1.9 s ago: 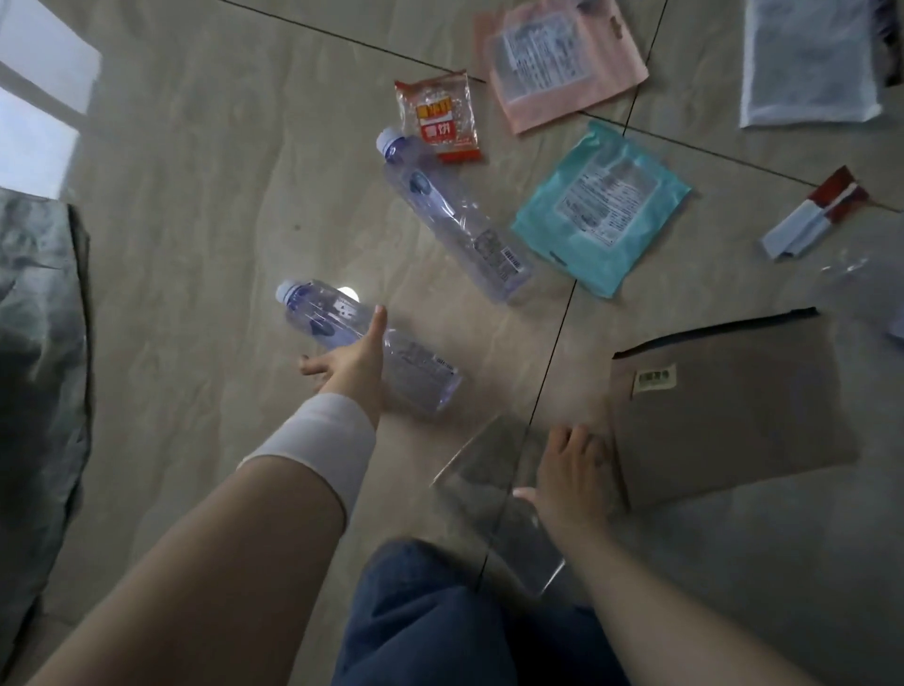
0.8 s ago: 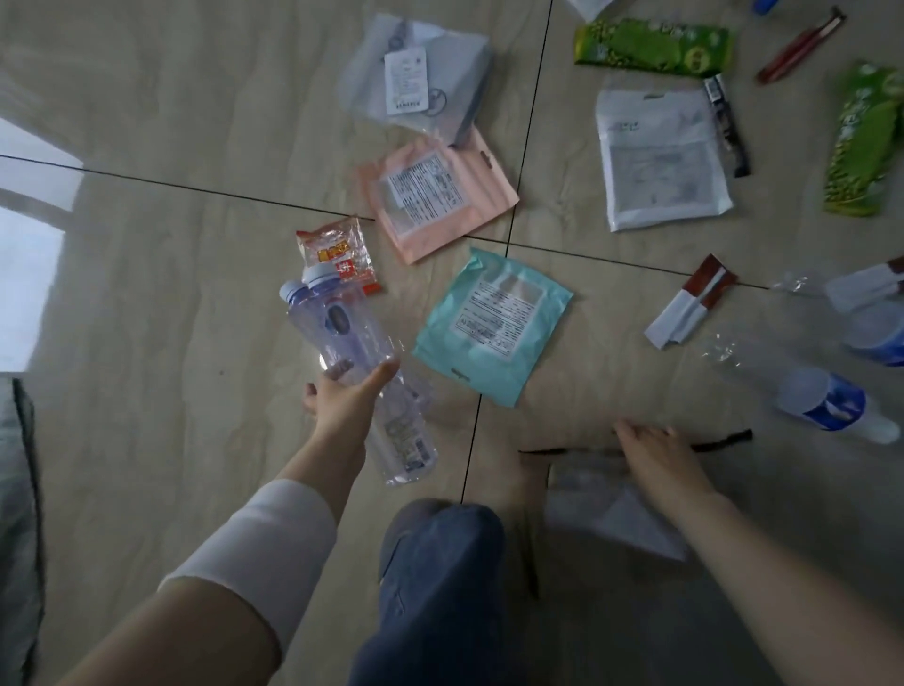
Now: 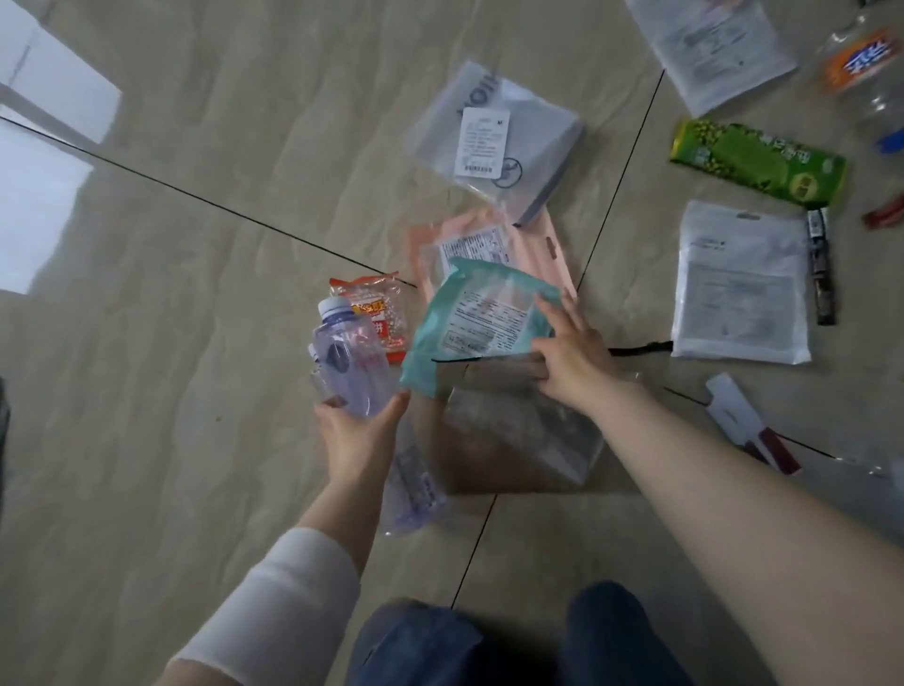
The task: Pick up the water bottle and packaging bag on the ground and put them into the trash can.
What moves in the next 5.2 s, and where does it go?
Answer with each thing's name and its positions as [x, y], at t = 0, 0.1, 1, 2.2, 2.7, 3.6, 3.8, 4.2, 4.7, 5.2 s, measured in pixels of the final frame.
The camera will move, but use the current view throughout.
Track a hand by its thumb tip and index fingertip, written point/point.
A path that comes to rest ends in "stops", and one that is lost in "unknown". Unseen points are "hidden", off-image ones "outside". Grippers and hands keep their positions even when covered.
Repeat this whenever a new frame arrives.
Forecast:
clear purple-tinted bottle: [373, 410] [374, 414] [320, 484] [408, 261] [200, 205] [383, 225] [390, 224] [395, 237] [389, 193] hidden
clear plastic bag: [525, 421] [522, 417] [689, 503] [707, 387] [495, 308] [533, 170] [521, 181] [530, 175] [585, 137] hidden
brown zip pouch: [530, 427] [528, 421] [651, 491] [669, 390] [498, 332] [552, 184] [532, 201] [537, 201] [588, 169] hidden
teal pouch: [480, 322] [470, 322] [442, 283] [443, 260] [262, 193] [389, 235] [391, 245] [392, 247] [400, 185] hidden
pink pouch: [492, 255] [492, 255] [492, 255] [492, 255] [450, 222] [464, 88] [459, 115] [466, 107] [504, 74] hidden
frosted white bag with label: [494, 141] [494, 141] [494, 141] [494, 141] [494, 141] [494, 141] [469, 84] [485, 77] [517, 39] hidden
left hand: [400, 386]/[345, 395] [400, 391]/[347, 396] [361, 465]/[303, 459] [455, 265]/[385, 227] [235, 199]/[185, 172] [401, 229]/[366, 201] [405, 244]/[371, 206] [407, 263]/[369, 200] [416, 198]/[358, 168] unknown
right hand: [534, 381]/[532, 358] [523, 381]/[524, 344] [685, 481]/[712, 473] [674, 365]/[715, 338] [505, 272]/[509, 224] [524, 124]/[537, 112] [518, 145]/[532, 121] [532, 145]/[553, 92] [575, 105]/[601, 94] unknown

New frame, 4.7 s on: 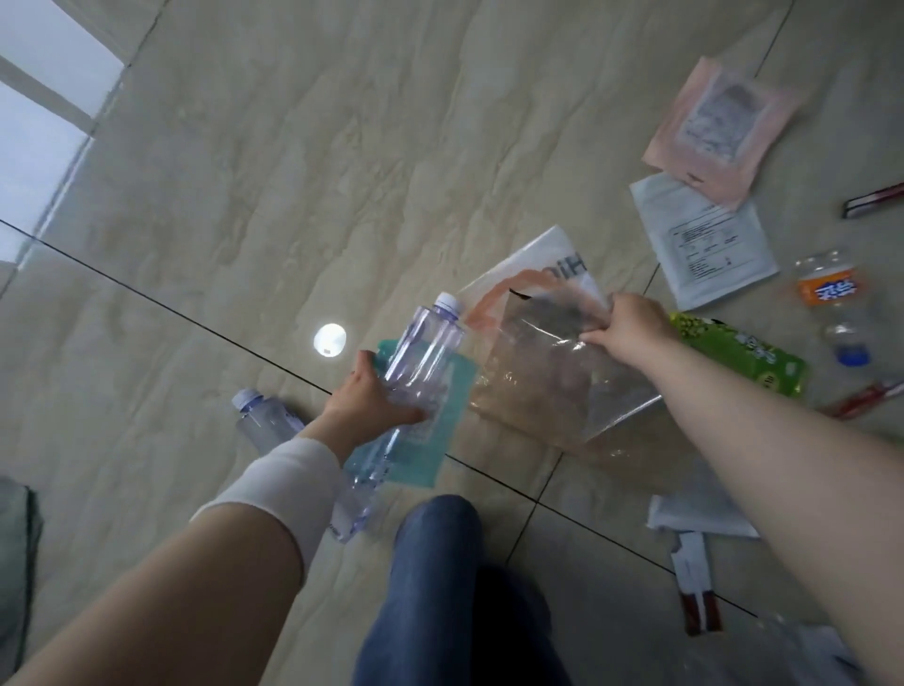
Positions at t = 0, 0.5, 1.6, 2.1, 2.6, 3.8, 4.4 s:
clear plastic bag: [579, 368] outside hidden hidden hidden hidden hidden
brown zip pouch: [579, 389] outside hidden hidden hidden hidden hidden
pink pouch: [516, 304] outside hidden hidden hidden outside outside
frosted white bag with label: [530, 272] hidden hidden hidden hidden outside outside
right hand: [574, 334]/[598, 318] outside unknown

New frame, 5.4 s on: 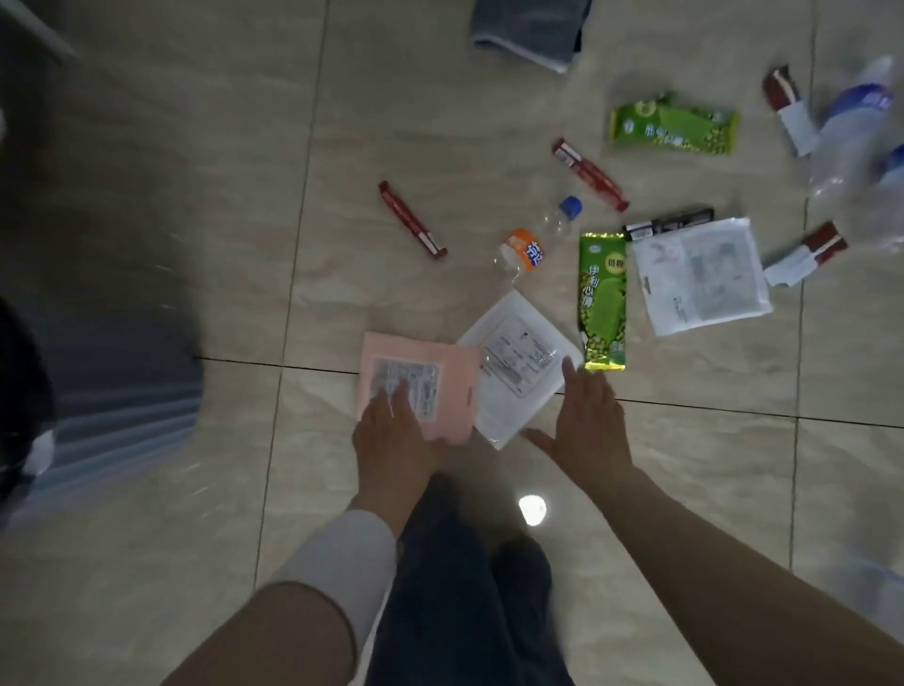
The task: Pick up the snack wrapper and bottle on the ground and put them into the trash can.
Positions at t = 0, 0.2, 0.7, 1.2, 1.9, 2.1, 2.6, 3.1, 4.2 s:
pink pouch: [418, 388] [418, 388] [452, 392] [536, 282] [607, 247] [620, 251] [659, 219] [686, 199] [482, 245]
white printed pouch: [516, 366] [516, 366] [569, 378] [578, 312] [726, 277] [731, 277] [797, 247] [870, 211] [594, 198]
white pouch with rabbit print: [701, 274] [701, 274] [701, 274] [701, 274] [685, 265] [678, 318] [728, 246] [791, 224] [561, 249]
green snack wrapper: [603, 301] [603, 301] [603, 301] [602, 258] [680, 253] [686, 258] [809, 216] [866, 195] [563, 190]
small orange-label bottle with blue cap: [534, 243] [534, 243] [534, 243] [567, 215] [641, 182] [647, 184] [686, 159] [693, 121] [436, 190]
red stick wrapper: [412, 219] [412, 219] [412, 219] [412, 219] [412, 219] [412, 219] [412, 219] [412, 219] [407, 191]
red and white wrapper: [805, 255] [805, 255] [805, 255] [805, 255] [805, 255] [805, 255] [833, 241] hidden hidden
left hand: [445, 431]/[400, 375] [426, 375]/[353, 352] [438, 375]/[432, 375] [541, 250]/[527, 216] [629, 226]/[619, 194] [639, 229]/[627, 197] [677, 200]/[670, 170] [702, 171]/[685, 140] [465, 209]/[420, 214]
right hand: [517, 425]/[573, 355] [514, 370]/[559, 311] [579, 372]/[590, 368] [588, 308]/[613, 304] [727, 269]/[731, 258] [743, 273]/[733, 260] [805, 242]/[814, 267] [863, 224]/[894, 225] [593, 193]/[588, 176]

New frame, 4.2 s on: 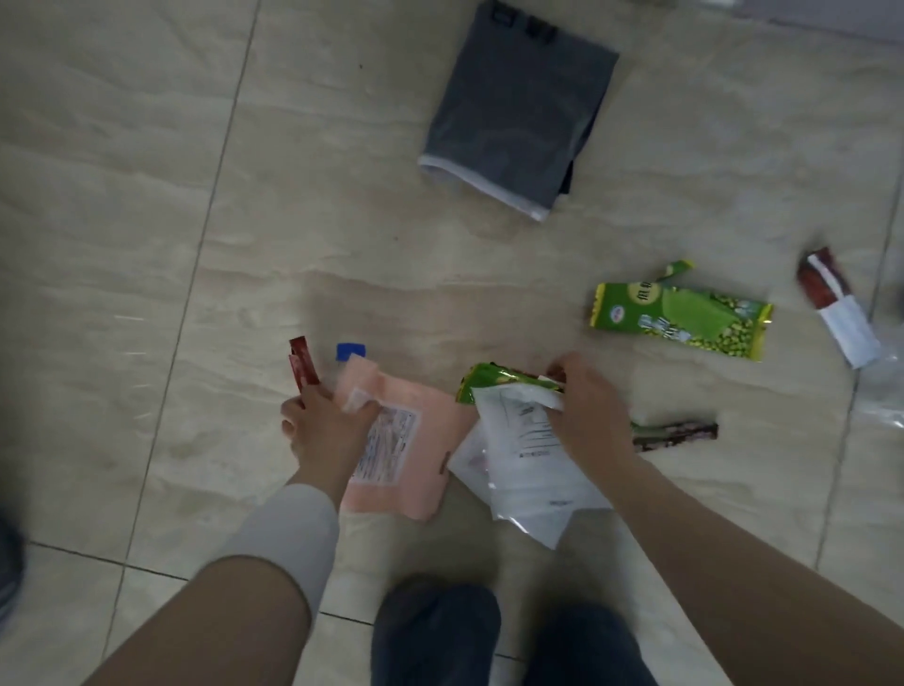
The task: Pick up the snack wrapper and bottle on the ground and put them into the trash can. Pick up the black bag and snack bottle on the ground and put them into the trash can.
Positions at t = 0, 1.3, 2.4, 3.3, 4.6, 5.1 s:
pink pouch: [400, 441] outside hidden hidden hidden hidden
white printed pouch: [537, 453] outside hidden hidden hidden hidden
white pouch with rabbit print: [494, 484] outside hidden hidden hidden hidden
green snack wrapper: [516, 382] outside hidden hidden hidden hidden
small orange-label bottle with blue cap: [350, 358] [667, 557] hidden hidden hidden hidden
red stick wrapper: [304, 368] [736, 484] hidden hidden hidden hidden
left hand: [377, 401]/[322, 392] outside/[604, 672] unknown
right hand: [552, 402]/[549, 375] outside unknown

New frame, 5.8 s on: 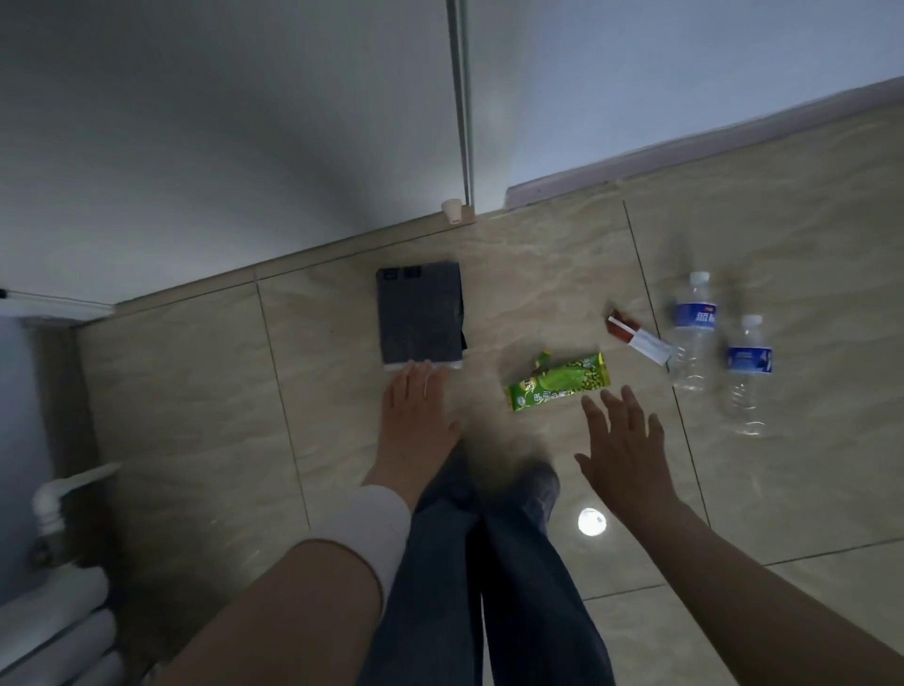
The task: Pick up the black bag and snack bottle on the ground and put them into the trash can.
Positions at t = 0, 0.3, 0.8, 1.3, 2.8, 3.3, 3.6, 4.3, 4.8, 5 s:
torn green snack wrapper: [558, 382] [558, 382] [553, 375] [600, 364] [773, 479] [894, 652] outside outside outside outside
red and white wrapper: [638, 338] [638, 338] [638, 338] [619, 339] [825, 486] outside outside outside outside outside
blue-label water bottle: [750, 373] [750, 373] [750, 373] [750, 373] [824, 475] outside outside outside outside outside
folded black plastic bag: [421, 315] [421, 315] [443, 323] [502, 326] [722, 349] outside outside outside outside outside
left hand: [459, 455]/[437, 390] [447, 321]/[407, 297] [432, 316]/[413, 320] [496, 312]/[492, 309] [736, 343]/[726, 320] outside outside outside outside outside
right hand: [581, 499]/[593, 421] [559, 414]/[565, 361] [558, 373]/[570, 364] [605, 357]/[621, 349] [790, 460]/[792, 483] outside outside outside outside outside

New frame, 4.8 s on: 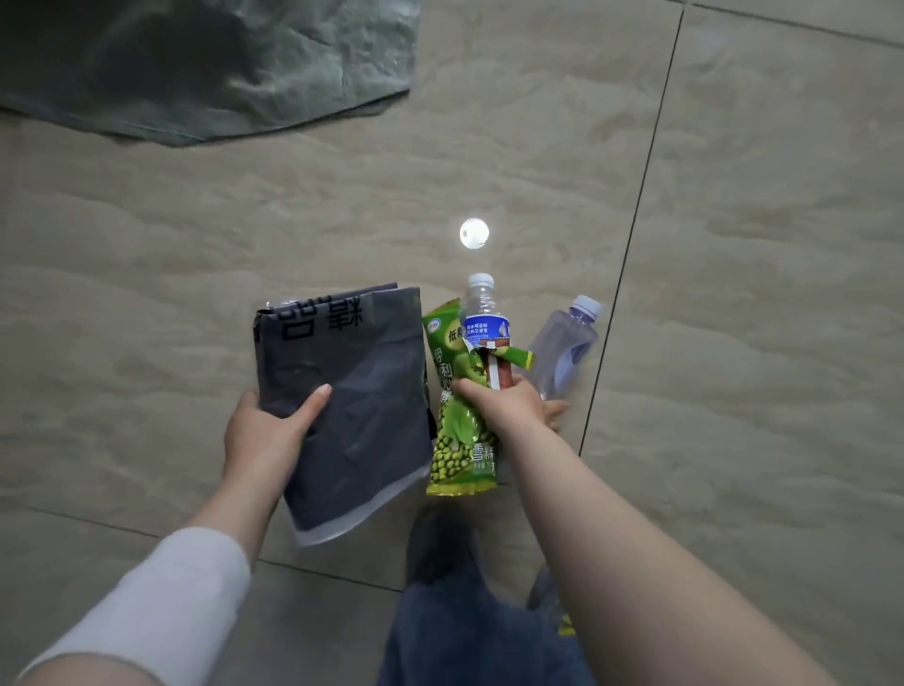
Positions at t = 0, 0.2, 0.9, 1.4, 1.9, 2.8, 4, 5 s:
clear purple-tinted bottle: [554, 368] [568, 371] outside hidden hidden hidden outside outside
torn green snack wrapper: [459, 403] [478, 409] outside hidden hidden hidden outside outside
red and white wrapper: [496, 368] [513, 371] outside hidden hidden hidden outside outside
blue-label water bottle: [486, 337] [499, 341] outside hidden hidden hidden outside outside
folded black plastic bag: [346, 407] [360, 396] [617, 475] hidden hidden hidden outside outside
left hand: [328, 383]/[296, 389] [341, 374]/[310, 374] [617, 424]/[508, 399] unknown
right hand: [463, 375]/[508, 372] [450, 378]/[500, 392] outside/[885, 612] unknown

